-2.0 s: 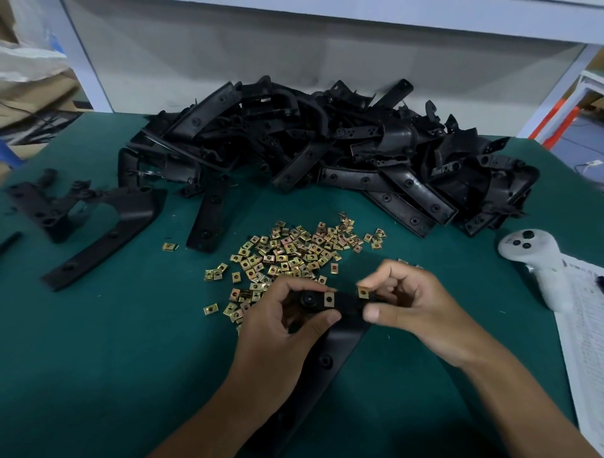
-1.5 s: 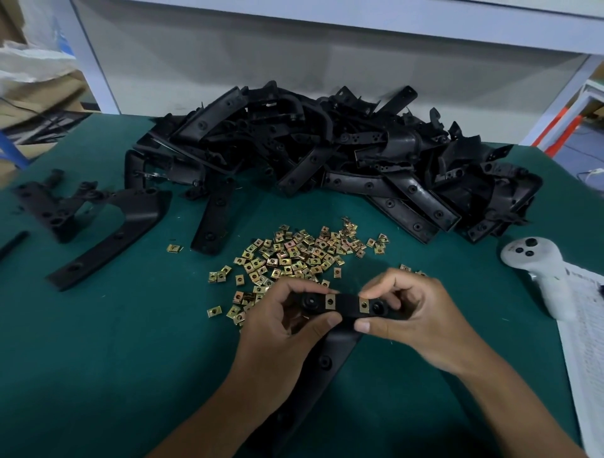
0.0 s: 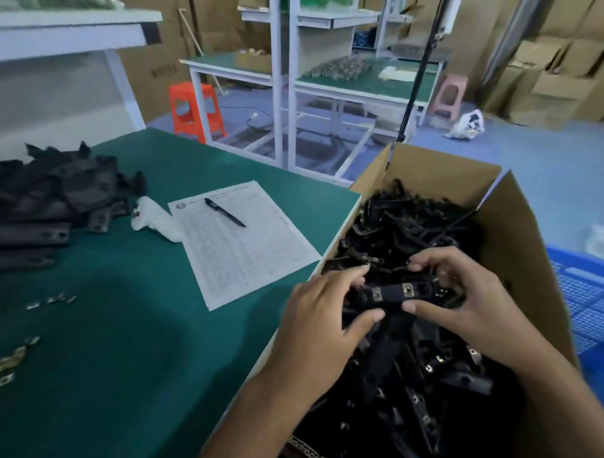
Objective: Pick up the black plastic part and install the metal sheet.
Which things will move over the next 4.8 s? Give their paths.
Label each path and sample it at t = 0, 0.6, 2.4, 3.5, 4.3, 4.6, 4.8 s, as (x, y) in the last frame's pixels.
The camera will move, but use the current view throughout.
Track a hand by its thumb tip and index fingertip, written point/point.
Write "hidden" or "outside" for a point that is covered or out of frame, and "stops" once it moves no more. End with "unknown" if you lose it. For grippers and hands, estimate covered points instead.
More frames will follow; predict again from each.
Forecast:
left hand: (379, 307)/(371, 272) outside outside outside outside outside outside
right hand: (402, 305)/(404, 265) (17, 365)/outside outside outside outside outside outside

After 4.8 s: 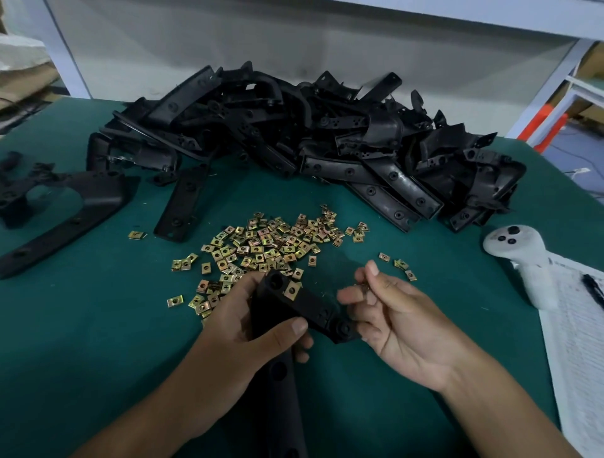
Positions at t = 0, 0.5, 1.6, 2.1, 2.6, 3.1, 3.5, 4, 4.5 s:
black plastic part: (278, 361) (279, 363) (279, 363) (279, 364) (278, 365) (275, 363) (276, 363) (280, 343) (314, 344)
brass metal clip: (365, 288) (347, 279) (331, 302) (334, 297) (334, 307) (334, 307) (333, 315) (319, 303) (331, 292)
left hand: (303, 326)/(295, 300) (309, 326)/(297, 298) (306, 326)/(297, 300) (302, 326)/(294, 297) (308, 328)/(297, 302) (308, 322)/(292, 301) (309, 321)/(294, 299) (298, 319)/(277, 297) (300, 305)/(294, 284)
right hand: (365, 265)/(352, 278) (349, 289)/(330, 268) (340, 306)/(329, 290) (343, 300)/(332, 286) (338, 310)/(333, 299) (340, 309)/(332, 305) (337, 312)/(335, 312) (310, 327)/(323, 294) (317, 309)/(329, 287)

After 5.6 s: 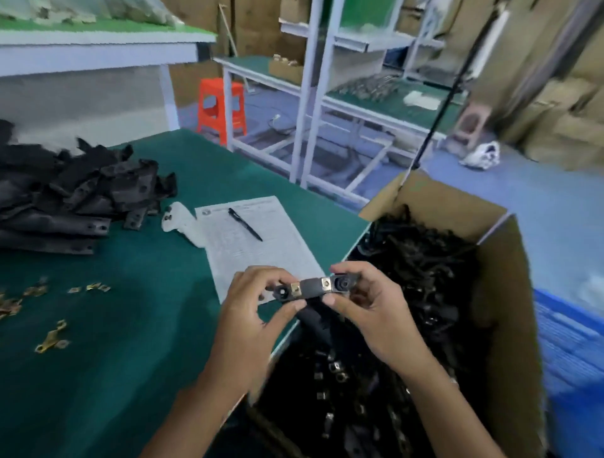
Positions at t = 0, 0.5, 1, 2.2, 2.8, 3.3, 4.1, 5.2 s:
left hand: (301, 301)/(296, 283) (285, 326)/(281, 308) outside outside outside outside outside outside
right hand: (319, 297)/(329, 272) (344, 335)/(350, 309) (17, 402)/(42, 349) outside outside outside outside outside

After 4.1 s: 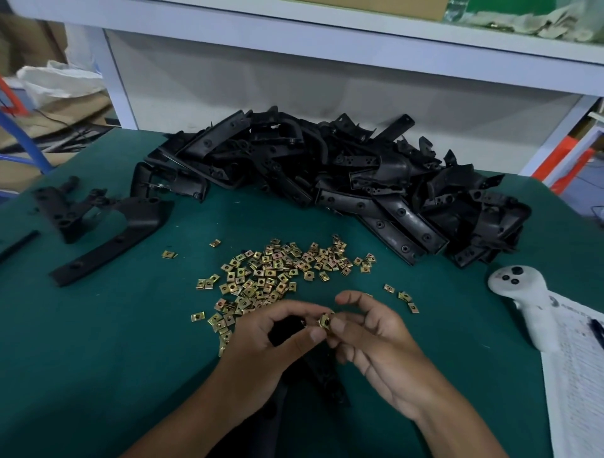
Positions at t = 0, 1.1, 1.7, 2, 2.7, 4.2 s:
black plastic part: (288, 378) (296, 373) (300, 367) (295, 368) (293, 359) (301, 369)
brass metal clip: (326, 322) (317, 323) (321, 319) (315, 319) (294, 310) hidden
brass metal clip: hidden hidden hidden (370, 292) (366, 299) (340, 306)
left hand: (322, 330)/(328, 313) (329, 337)/(321, 321) (323, 333)/(316, 317) (321, 330)/(302, 309) (313, 317)/(309, 298) (320, 335)/(315, 307)
right hand: (327, 329)/(329, 303) (328, 332)/(330, 311) (329, 330)/(337, 311) (324, 328)/(335, 310) (361, 310)/(358, 291) (342, 307)/(337, 300)

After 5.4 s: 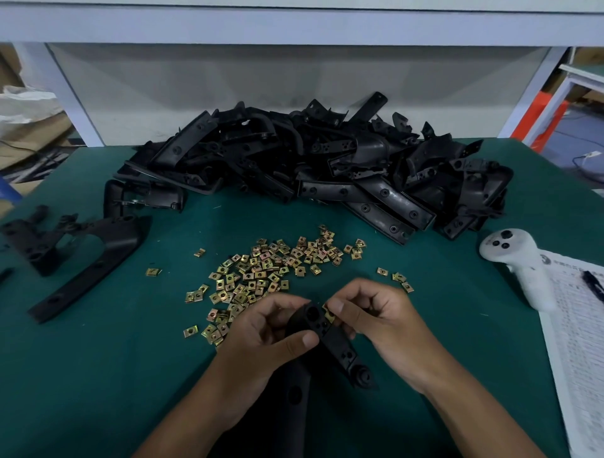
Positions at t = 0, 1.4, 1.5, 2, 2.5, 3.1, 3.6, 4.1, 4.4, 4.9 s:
black plastic part: (297, 378) (295, 373) (298, 370) (301, 370) (294, 367) (290, 372) (290, 366) (305, 356) (360, 386) hidden
brass metal clip: (328, 311) (313, 319) (314, 314) (317, 315) (299, 304) (294, 303) (289, 302) (287, 298) (335, 323) hidden
brass metal clip: hidden hidden hidden (380, 280) (345, 289) (327, 308) (321, 318) (320, 304) (367, 327) hidden
left hand: (323, 342)/(315, 312) (320, 330)/(301, 309) (318, 329)/(301, 309) (323, 330)/(304, 310) (317, 334)/(300, 284) (318, 341)/(299, 292) (315, 340)/(295, 294) (301, 311)/(291, 295) (344, 345)/(336, 317) unknown
right hand: (332, 303)/(328, 312) (327, 301)/(314, 321) (338, 290)/(316, 298) (381, 274)/(372, 272) (350, 290)/(341, 280) (332, 304)/(329, 305) (330, 305)/(326, 314) (320, 322)/(320, 297) (373, 344)/(370, 317) unknown

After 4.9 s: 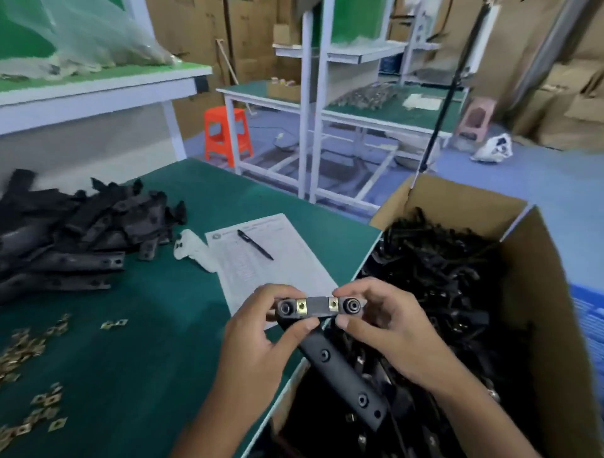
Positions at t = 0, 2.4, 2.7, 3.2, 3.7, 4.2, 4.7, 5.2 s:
black plastic part: (80, 262) (37, 242) (26, 299) outside outside outside outside outside
left hand: (313, 321)/(306, 305) (12, 397)/(50, 402) (29, 396)/(21, 398) outside outside outside outside outside
right hand: (336, 319)/(336, 298) (68, 235)/(61, 217) (40, 286)/(36, 279) outside/(18, 455) outside outside outside outside

